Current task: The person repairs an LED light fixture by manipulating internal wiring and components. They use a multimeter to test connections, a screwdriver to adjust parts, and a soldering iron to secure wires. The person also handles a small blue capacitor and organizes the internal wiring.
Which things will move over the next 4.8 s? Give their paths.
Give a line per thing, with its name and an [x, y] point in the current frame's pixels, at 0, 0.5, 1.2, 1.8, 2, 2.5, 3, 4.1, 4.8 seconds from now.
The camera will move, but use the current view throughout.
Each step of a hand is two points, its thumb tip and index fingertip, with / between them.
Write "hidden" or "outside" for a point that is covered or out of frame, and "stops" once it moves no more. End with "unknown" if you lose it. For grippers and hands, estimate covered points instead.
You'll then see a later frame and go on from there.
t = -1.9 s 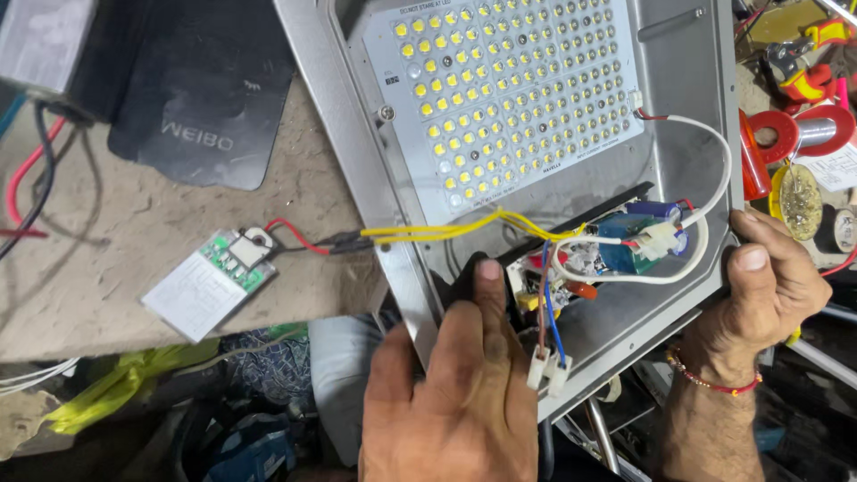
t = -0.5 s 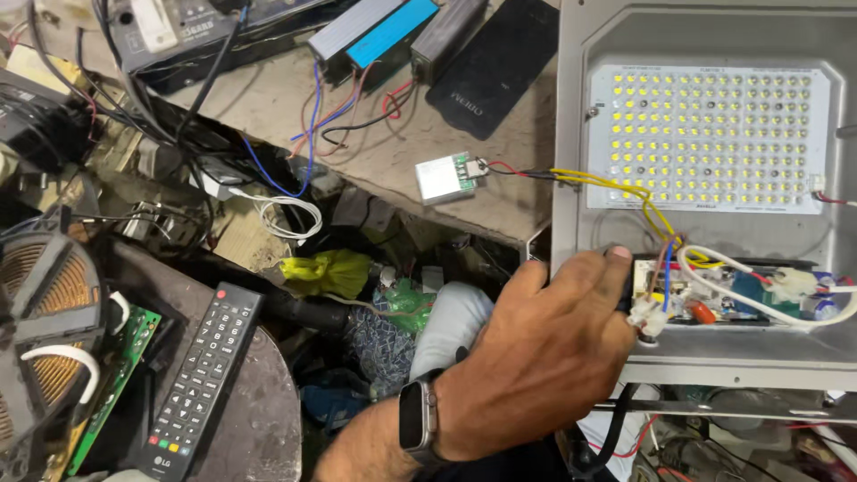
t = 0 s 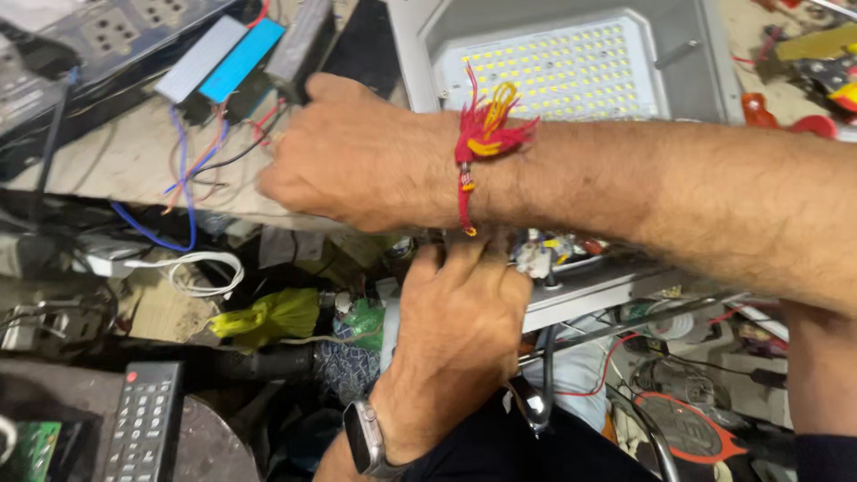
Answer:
grey LED floodlight housing: [562, 114] [583, 145] [570, 129] [570, 129] [570, 129] [570, 129] [584, 134] [589, 169] [575, 170]
small silver labelled module with wires: hidden hidden [576, 46] [550, 115] [551, 121] [548, 184] [544, 185] [540, 220] [535, 219]
left hand: [515, 306]/[514, 284] [557, 359]/[533, 264] [537, 169]/[543, 128] [493, 150]/[496, 126] [546, 171]/[537, 125] [524, 189]/[546, 123] [516, 199]/[560, 152] [511, 232]/[554, 195] [508, 241]/[542, 212]

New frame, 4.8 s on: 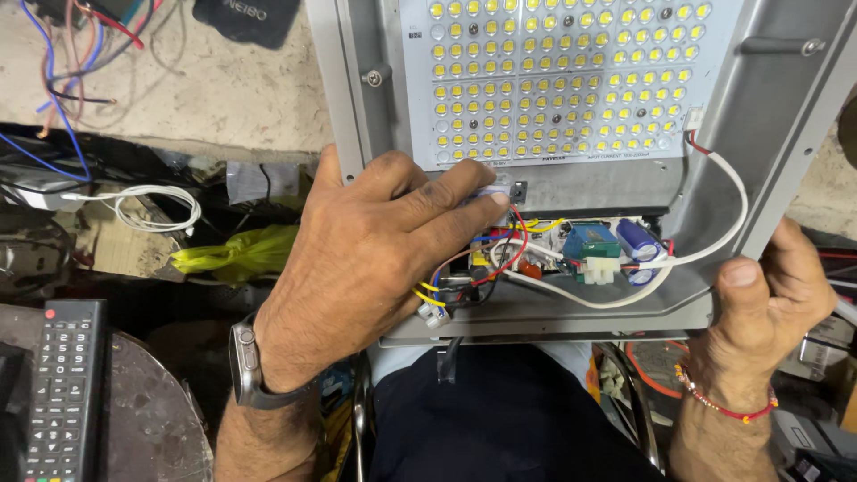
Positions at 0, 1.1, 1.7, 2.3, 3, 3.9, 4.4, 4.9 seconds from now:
grey LED floodlight housing: [556, 127] [551, 170] [576, 226] [585, 223] [592, 244] [592, 232] [572, 229] [584, 239]
small silver labelled module with wires: [495, 195] [516, 206] [534, 272] [527, 270] [526, 289] [537, 270] [464, 303] [433, 346]
left hand: [454, 231]/[494, 201] [432, 273]/[509, 191] [469, 287]/[530, 257] [481, 285]/[526, 257] [485, 292]/[499, 269] [503, 273]/[522, 252] [446, 321]/[449, 289] [428, 365]/[417, 327]
right hand: [738, 265]/[742, 209] [664, 303]/[661, 254] [654, 351]/[645, 304] [634, 341]/[687, 304] [581, 298]/[587, 290] [580, 278]/[579, 264] [560, 289]/[548, 273] [517, 345]/[525, 281]

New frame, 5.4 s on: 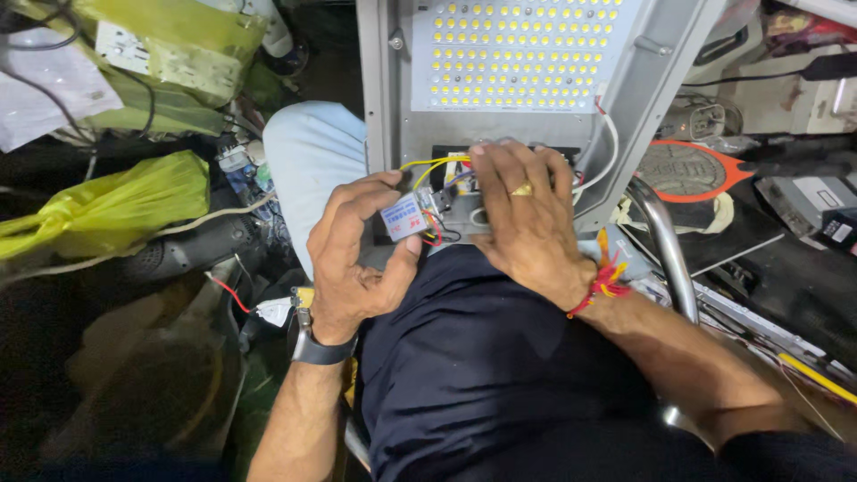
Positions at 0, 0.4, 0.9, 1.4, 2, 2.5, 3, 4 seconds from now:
small silver labelled module with wires: [407, 216] [399, 222] [445, 172] [476, 152] [471, 151] [473, 153] [473, 149] [460, 147]
left hand: [411, 236]/[393, 196] [405, 239]/[386, 201] [418, 207]/[427, 153] [442, 163]/[463, 126] [445, 165]/[460, 128] [442, 165]/[462, 129] [448, 164]/[461, 131] [473, 215]/[464, 166]
right hand: [472, 240]/[473, 150] [467, 220]/[449, 163] [466, 257]/[489, 177] [507, 198]/[521, 155] [499, 149]/[497, 146] [497, 152]/[495, 148] [497, 144]/[497, 145] [500, 141]/[501, 146]

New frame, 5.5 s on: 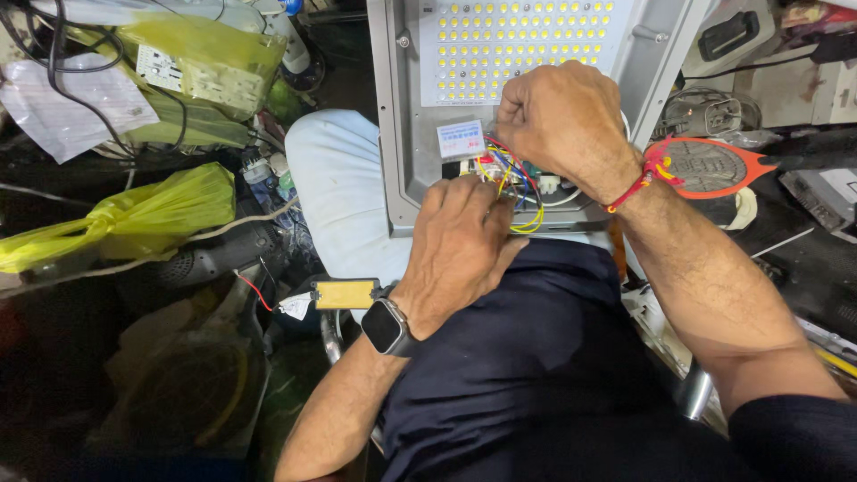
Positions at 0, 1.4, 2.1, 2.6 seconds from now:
grey LED floodlight housing: [522, 80] [525, 75] [509, 64] [521, 72]
small silver labelled module with wires: [462, 139] [470, 128] [477, 121] [478, 129]
left hand: [523, 247]/[509, 202] [468, 187]/[470, 154] [451, 143]/[467, 101] [452, 144]/[467, 102]
right hand: [504, 122]/[510, 122] [472, 157]/[479, 107] [521, 117]/[517, 104] [507, 131]/[500, 118]

